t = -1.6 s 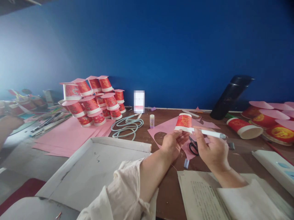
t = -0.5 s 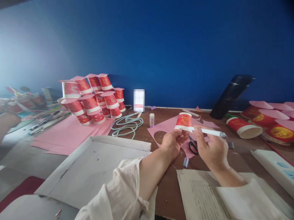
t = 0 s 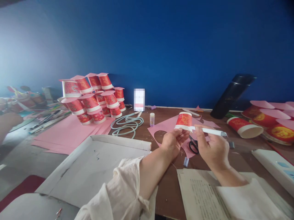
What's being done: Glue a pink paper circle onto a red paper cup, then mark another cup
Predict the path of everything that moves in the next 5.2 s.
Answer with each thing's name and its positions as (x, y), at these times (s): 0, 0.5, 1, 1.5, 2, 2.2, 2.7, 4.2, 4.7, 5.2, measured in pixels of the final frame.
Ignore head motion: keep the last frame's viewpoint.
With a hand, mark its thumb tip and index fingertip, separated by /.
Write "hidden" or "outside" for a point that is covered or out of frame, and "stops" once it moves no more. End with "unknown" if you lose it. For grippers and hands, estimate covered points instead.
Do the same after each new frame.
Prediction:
white marker pen: (209, 131) (209, 131) (208, 131) (208, 132) (208, 131) (208, 131) (210, 132) hidden (208, 137) (206, 136)

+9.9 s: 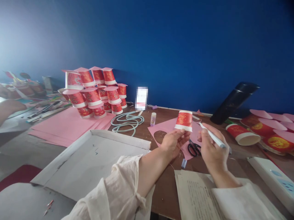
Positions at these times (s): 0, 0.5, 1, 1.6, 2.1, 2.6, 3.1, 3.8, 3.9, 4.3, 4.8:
red paper cup: (184, 120) (195, 124) (188, 122) (185, 121) stops
white marker pen: (213, 136) (215, 140) (218, 134) (207, 144) (206, 143) (206, 143) (206, 143) (205, 143) (205, 142) (206, 142) (209, 143)
left hand: (184, 130)/(185, 130) (189, 133)/(192, 134) (189, 132)/(190, 133) (187, 131)/(187, 132) (190, 131)/(187, 134) (190, 131)/(187, 134) (191, 131)/(188, 135) (190, 131)/(187, 135) (191, 131)/(186, 135) (189, 131)/(186, 134) (187, 131)/(186, 133)
right hand: (204, 129)/(202, 125) (201, 125)/(196, 124) (207, 128)/(208, 125) (193, 135)/(194, 134) (193, 134)/(194, 134) (193, 134)/(194, 134) (193, 135)/(194, 134) (192, 135)/(193, 135) (192, 134)/(193, 135) (193, 134)/(194, 135) (195, 134)/(196, 134)

